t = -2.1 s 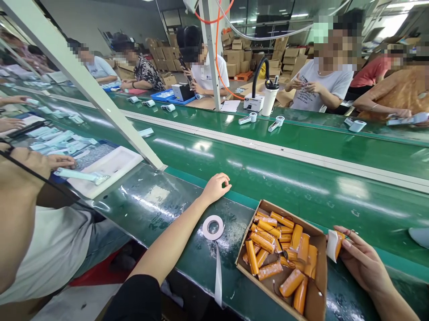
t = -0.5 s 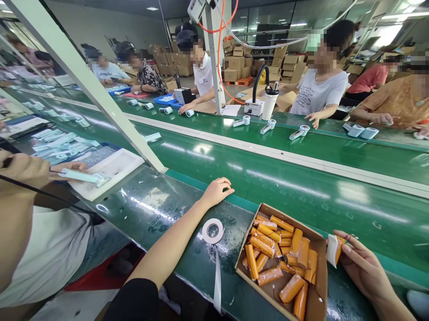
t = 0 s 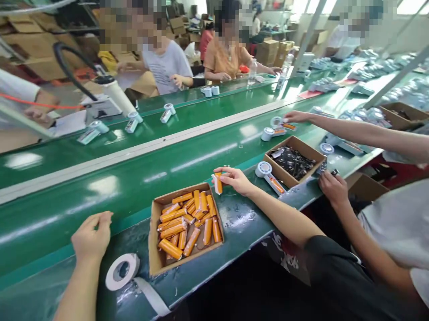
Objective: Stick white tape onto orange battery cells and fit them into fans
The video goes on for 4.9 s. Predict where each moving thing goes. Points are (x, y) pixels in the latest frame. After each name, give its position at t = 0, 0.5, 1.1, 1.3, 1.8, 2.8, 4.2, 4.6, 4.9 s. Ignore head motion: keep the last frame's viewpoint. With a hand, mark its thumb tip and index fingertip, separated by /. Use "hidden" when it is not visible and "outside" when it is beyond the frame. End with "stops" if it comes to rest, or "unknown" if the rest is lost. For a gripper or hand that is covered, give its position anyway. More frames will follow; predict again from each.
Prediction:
orange battery cell: (217, 183) (267, 228) (270, 226) (271, 224) (270, 224) hidden (191, 210) (137, 208) (132, 208)
orange battery cell: (276, 185) (276, 185) (279, 182) (278, 183) (278, 184) (247, 207) stops
light blue handheld fan: (269, 177) (269, 177) (270, 180) (270, 182) (275, 182) (237, 209) stops
light blue handheld fan: outside outside outside outside outside outside (117, 222) (127, 218) (124, 210)
left hand: (109, 214)/(111, 218) (246, 181)/(246, 181) (272, 172)/(272, 177) (269, 171)/(271, 175) (275, 176)/(276, 175) (141, 176)/(148, 177) (124, 219)/(132, 217) (131, 206)/(138, 205) (132, 201)/(138, 201)
right hand: (218, 179)/(213, 173) (268, 224)/(261, 225) (267, 227)/(266, 234) (269, 227)/(266, 233) (269, 226)/(269, 232) unknown

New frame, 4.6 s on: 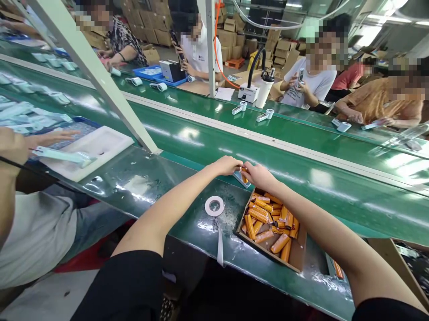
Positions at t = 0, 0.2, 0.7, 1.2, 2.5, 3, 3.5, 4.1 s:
orange battery cell: (244, 174) (241, 172) (263, 179) (298, 191) stops
orange battery cell: (338, 268) (338, 268) (338, 268) hidden hidden (322, 317) outside outside
light blue handheld fan: (334, 266) (338, 261) (346, 251) (323, 231) outside (362, 296) (356, 279) (356, 279)
light blue handheld fan: (241, 177) (241, 170) (286, 188) stops
left hand: (239, 169)/(239, 171) (241, 167)/(241, 169) (271, 180)/(269, 178) (347, 276)/(334, 267) unknown
right hand: (242, 173)/(243, 169) (242, 178)/(241, 173) (352, 235)/(339, 228) (335, 271)/(337, 257) outside (382, 267)/(377, 261) outside/(329, 300) outside

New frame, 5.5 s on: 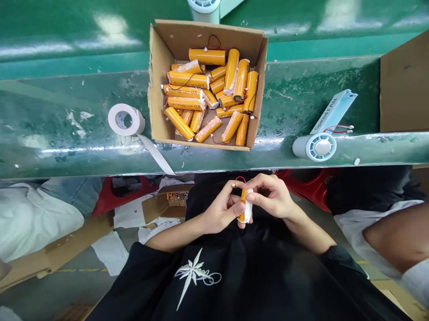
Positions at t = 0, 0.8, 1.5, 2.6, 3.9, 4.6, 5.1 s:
orange battery cell: (245, 205) (244, 204) (242, 203) (238, 198) (237, 191) (232, 193) (231, 192)
left hand: (243, 206)/(246, 192) (245, 203)/(242, 192) (245, 216)/(249, 189) (240, 211)/(245, 186) (234, 194)/(236, 196) (233, 192)/(230, 195) (231, 192)/(232, 193)
right hand: (246, 197)/(243, 191) (244, 194)/(243, 191) (249, 204)/(239, 199) (243, 206)/(230, 196) (234, 178)/(231, 177) (231, 181)/(228, 187) (229, 180)/(228, 187)

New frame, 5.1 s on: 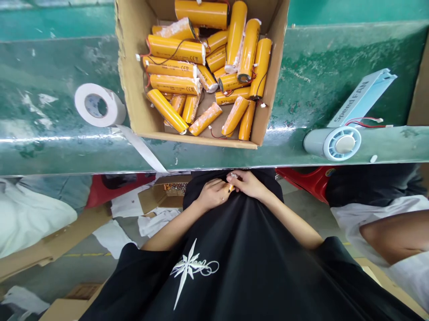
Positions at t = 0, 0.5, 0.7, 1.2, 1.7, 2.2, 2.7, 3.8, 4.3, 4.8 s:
white tape roll: (99, 105) (99, 105) (99, 105) (99, 105) (99, 105) (99, 105) (64, 100) (264, 174) (278, 176) (124, 161)
orange battery cell: (231, 187) (231, 183) (228, 186) (235, 172) (265, 175) (347, 204) (311, 190) (330, 197) (340, 186) outside
left hand: (231, 187)/(232, 188) (232, 189)/(226, 194) (229, 188)/(223, 187) (245, 174)/(237, 167) (275, 179)/(260, 171) (343, 233)/(361, 207) (60, 131)/(52, 104) (252, 191)/(267, 191) (274, 195)/(285, 187) (153, 177)/(158, 168)
right hand: (229, 175)/(228, 181) (239, 165)/(238, 177) (255, 160)/(250, 167) (276, 179)/(274, 178) (275, 193)/(273, 191) (327, 202)/(327, 182) (311, 196)/(312, 168) (315, 205)/(318, 172) (329, 193)/(325, 161) unknown

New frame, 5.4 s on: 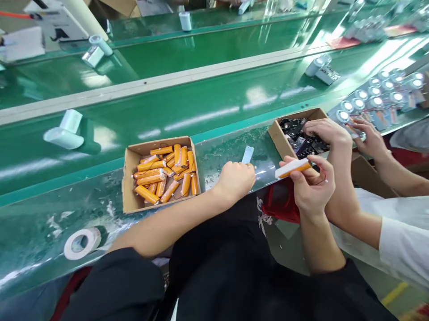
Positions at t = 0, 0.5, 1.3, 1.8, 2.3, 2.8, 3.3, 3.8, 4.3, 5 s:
white tape roll: (82, 243) (82, 243) (82, 243) (82, 243) (76, 253) (85, 266) (116, 237) (145, 234) (145, 230) (164, 222)
orange battery cell: (294, 169) (260, 186) hidden hidden hidden hidden hidden hidden hidden hidden
light blue handheld fan: (246, 160) (248, 185) (243, 174) hidden hidden hidden hidden hidden hidden hidden
orange battery cell: hidden hidden hidden hidden hidden hidden (155, 169) (160, 208) (172, 212) (186, 197)
left hand: (253, 178)/(245, 171) (238, 184)/(241, 186) (239, 190)/(245, 181) (123, 217)/(119, 215) (89, 260)/(89, 250) (92, 276)/(96, 265) (117, 249)/(124, 237) (142, 244)/(152, 235) (136, 243)/(155, 238) (172, 228)/(173, 222)
right hand: (291, 170)/(306, 158) (257, 188)/(258, 177) (256, 185)/(250, 182) (327, 114)/(329, 118) (228, 213)/(217, 215) (172, 293)/(179, 285) (152, 177)/(156, 171) (166, 216)/(156, 212) (168, 227)/(167, 205) (175, 208)/(190, 191)

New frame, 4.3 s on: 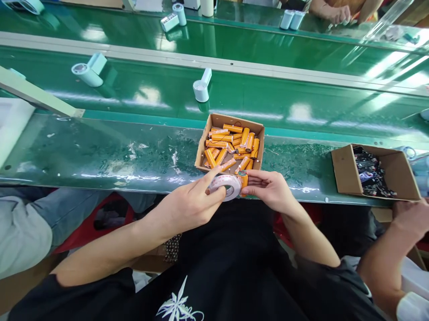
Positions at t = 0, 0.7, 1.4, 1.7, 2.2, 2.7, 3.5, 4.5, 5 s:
white tape roll: (225, 186) (232, 187) (151, 168) hidden hidden hidden hidden (145, 168) (145, 168)
orange battery cell: (243, 183) (258, 175) (306, 172) (321, 177) (323, 182) (320, 189) (306, 124) (289, 127) hidden
light blue handheld fan: (202, 86) (202, 86) (202, 86) (218, 81) (248, 98) (259, 109) (279, 130) (285, 126) (294, 116)
left hand: (214, 193)/(226, 197) (233, 196)/(236, 191) (155, 180)/(153, 168) (222, 94)/(214, 88) (248, 89)/(245, 90) unknown
right hand: (240, 193)/(236, 175) (251, 180)/(257, 172) (306, 174)/(325, 167) (318, 179)/(332, 188) (326, 183)/(330, 188) (322, 193)/(326, 196) (303, 127)/(309, 116) (288, 133)/(292, 127) (298, 127)/(297, 123)

